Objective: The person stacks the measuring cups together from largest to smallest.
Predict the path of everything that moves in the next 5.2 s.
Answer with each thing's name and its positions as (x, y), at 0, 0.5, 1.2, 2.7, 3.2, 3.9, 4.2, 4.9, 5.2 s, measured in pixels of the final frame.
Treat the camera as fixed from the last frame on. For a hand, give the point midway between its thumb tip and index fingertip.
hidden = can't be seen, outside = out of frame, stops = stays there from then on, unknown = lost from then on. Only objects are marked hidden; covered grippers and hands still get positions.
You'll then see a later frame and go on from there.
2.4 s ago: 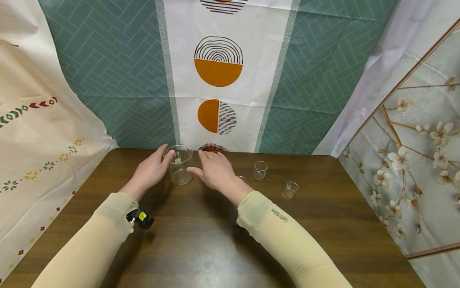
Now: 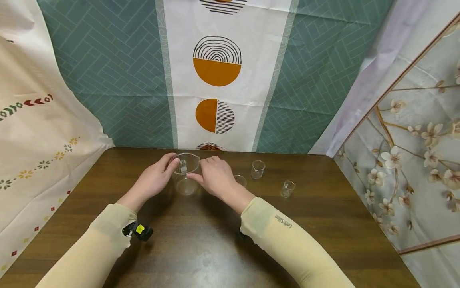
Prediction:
large glass beaker: (186, 174) (188, 177) (190, 183) (202, 192) (205, 194) (210, 199) (213, 200) (219, 200) (220, 201)
left hand: (174, 157) (177, 161) (180, 166) (194, 175) (198, 177) (204, 182) (208, 182) (213, 183) (216, 184)
right hand: (193, 173) (195, 176) (198, 182) (211, 192) (214, 193) (217, 195) (221, 196) (226, 196) (227, 197)

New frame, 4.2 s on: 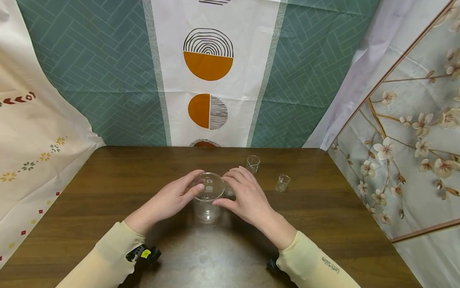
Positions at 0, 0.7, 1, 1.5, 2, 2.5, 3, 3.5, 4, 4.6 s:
large glass beaker: (208, 197) (213, 197) (215, 198) (215, 199) (216, 200) (216, 200) stops
left hand: (202, 179) (208, 180) (210, 181) (213, 192) (215, 193) (216, 192) (216, 194) stops
right hand: (215, 193) (220, 193) (221, 193) (223, 196) (225, 197) (225, 198) (226, 199) (235, 189) (234, 177) (231, 176)

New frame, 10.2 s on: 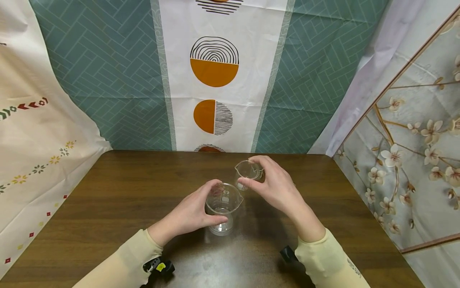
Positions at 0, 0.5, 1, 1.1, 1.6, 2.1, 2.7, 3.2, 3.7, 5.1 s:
medium glass beaker: (247, 176) (244, 177) (238, 182) (237, 183) (234, 187) (230, 190) (228, 193) (227, 196) (226, 198) (223, 202)
right hand: (242, 171) (239, 173) (233, 178) (233, 179) (229, 182) (225, 186) (223, 189) (222, 191) (221, 193) (218, 198)

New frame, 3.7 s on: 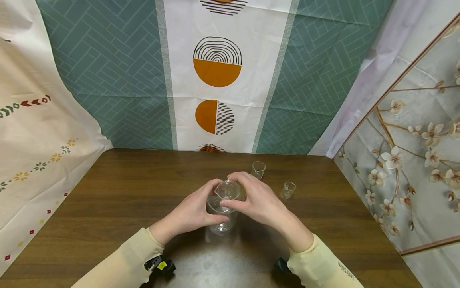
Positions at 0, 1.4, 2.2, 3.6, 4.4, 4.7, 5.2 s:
medium glass beaker: (228, 198) (225, 202) (225, 204) (223, 207) (222, 209) stops
right hand: (223, 192) (220, 198) (220, 200) (219, 204) (219, 206) stops

